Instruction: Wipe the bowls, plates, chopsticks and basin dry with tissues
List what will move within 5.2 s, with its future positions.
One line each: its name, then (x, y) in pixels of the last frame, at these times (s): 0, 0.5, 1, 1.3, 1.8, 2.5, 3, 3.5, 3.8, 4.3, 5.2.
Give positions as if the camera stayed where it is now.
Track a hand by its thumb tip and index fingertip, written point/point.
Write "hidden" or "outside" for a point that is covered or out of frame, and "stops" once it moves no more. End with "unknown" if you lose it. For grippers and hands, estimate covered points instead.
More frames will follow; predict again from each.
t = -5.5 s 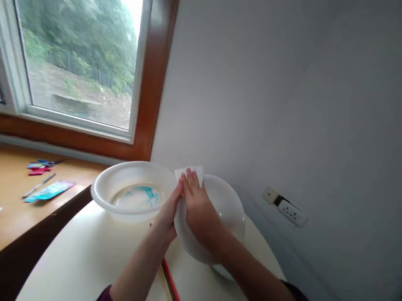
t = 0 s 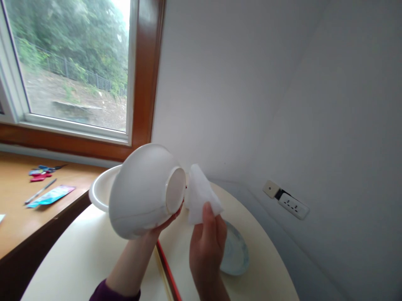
plain white bowl: hidden hidden (183, 193) (212, 209) (230, 228) (232, 239) (237, 244) stops
white bowl with red flowers: hidden (202, 199) (202, 199) (202, 199) (202, 199) (202, 199) (202, 199) (202, 199) (203, 199) (228, 195) (191, 199)
white tissue: hidden (185, 201) (238, 237) (262, 231) (254, 236) (252, 233) (251, 232) (251, 232) (252, 231) (263, 231) (178, 214)

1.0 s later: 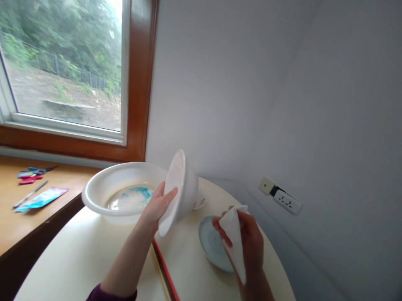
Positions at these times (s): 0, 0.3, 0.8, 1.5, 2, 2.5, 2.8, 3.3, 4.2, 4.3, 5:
plain white bowl: (179, 191) (208, 208) (227, 226) (229, 236) (234, 240) stops
white bowl with red flowers: (200, 201) (200, 201) (200, 201) (200, 201) (200, 201) (200, 201) (200, 197) (224, 193) (186, 198) (181, 198) (189, 193)
white tissue: (234, 234) (258, 227) (250, 232) (248, 229) (247, 229) (247, 228) (248, 228) (259, 227) (174, 213) (172, 220) (189, 209)
left hand: (180, 187)/(178, 185) (193, 198)/(190, 193) (208, 223)/(206, 214) (208, 230)/(207, 222) (204, 227)/(204, 230) (186, 200)/(184, 207) (189, 198)/(187, 196) (193, 199)/(195, 193) (169, 179)/(183, 182) (168, 178)/(180, 177) (185, 186)/(181, 175)
right hand: (235, 211)/(231, 216) (263, 224)/(260, 222) (257, 233)/(254, 224) (255, 230)/(251, 219) (253, 230)/(247, 220) (253, 231)/(248, 221) (254, 231)/(248, 220) (268, 234)/(264, 221) (169, 240)/(169, 210) (180, 238)/(172, 213) (195, 213)/(182, 205)

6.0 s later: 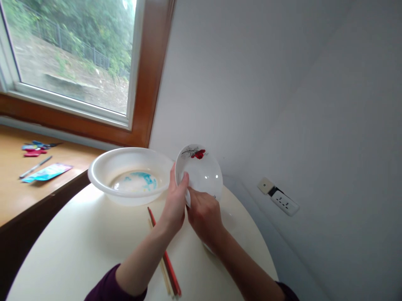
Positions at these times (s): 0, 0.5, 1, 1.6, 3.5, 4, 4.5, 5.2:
white bowl with red flowers: (199, 176) (194, 184) (193, 197) (191, 181) hidden (184, 192) (189, 194) (180, 183)
white tissue: (188, 196) (189, 202) (203, 186) (197, 218) (207, 160) (205, 174) (206, 187) (210, 211)
left hand: (189, 172)/(183, 161) (180, 164)/(184, 156) (189, 173)/(196, 166) (173, 165)/(175, 159) unknown
right hand: (190, 197)/(182, 188) (204, 214)/(189, 200) (213, 193)/(200, 181) (200, 218)/(194, 217) (214, 164)/(197, 155) (204, 174)/(189, 171) (196, 194)/(191, 188) (224, 205)/(209, 193)

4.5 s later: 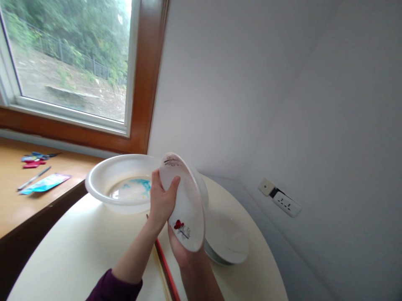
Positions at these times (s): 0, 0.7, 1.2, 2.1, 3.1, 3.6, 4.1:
white bowl with red flowers: (183, 201) (175, 190) (136, 177) (158, 183) (194, 190) (209, 193) (222, 221)
white tissue: (202, 193) (206, 217) (231, 204) (191, 182) (223, 219) (260, 222) (242, 218)
left hand: (177, 176)/(168, 170) (167, 173)/(157, 172) (163, 179)/(170, 183) (181, 186)/(178, 200) unknown
right hand: (192, 201)/(186, 194) (220, 210)/(205, 199) (247, 202)/(241, 190) (199, 180)/(186, 170) (242, 190)/(226, 199) (268, 224)/(266, 219) (243, 220)/(238, 218)

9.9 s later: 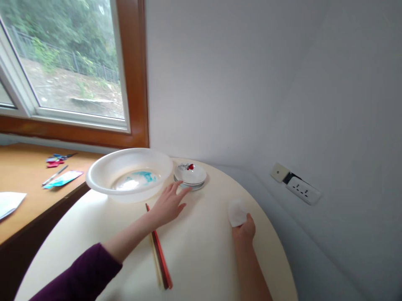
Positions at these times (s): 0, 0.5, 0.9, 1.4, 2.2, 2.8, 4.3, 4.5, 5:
white tissue: (237, 212) (238, 212) (237, 211) (236, 211) (199, 216) stops
white plastic basin: (130, 174) (133, 172) (134, 165) stops
dark brown chopstick: (158, 249) (158, 249) (158, 249) (158, 249) (150, 249) (147, 251) (133, 240) stops
pair of light wooden chopsticks: (155, 255) (155, 255) (155, 255) (155, 255) (141, 255) (135, 255) (102, 259) stops
left hand: (182, 201)/(189, 187) (135, 189)/(133, 171) (130, 179)/(130, 165) (150, 211)/(143, 216) (158, 224)/(152, 220) (154, 225)/(149, 222) (142, 215)/(141, 218) (141, 213)/(141, 218) (139, 212)/(140, 218)
right hand: (246, 213)/(244, 207) (247, 211)/(246, 206) (246, 208)/(242, 204) (243, 210)/(242, 206) (205, 210)/(200, 206) stops

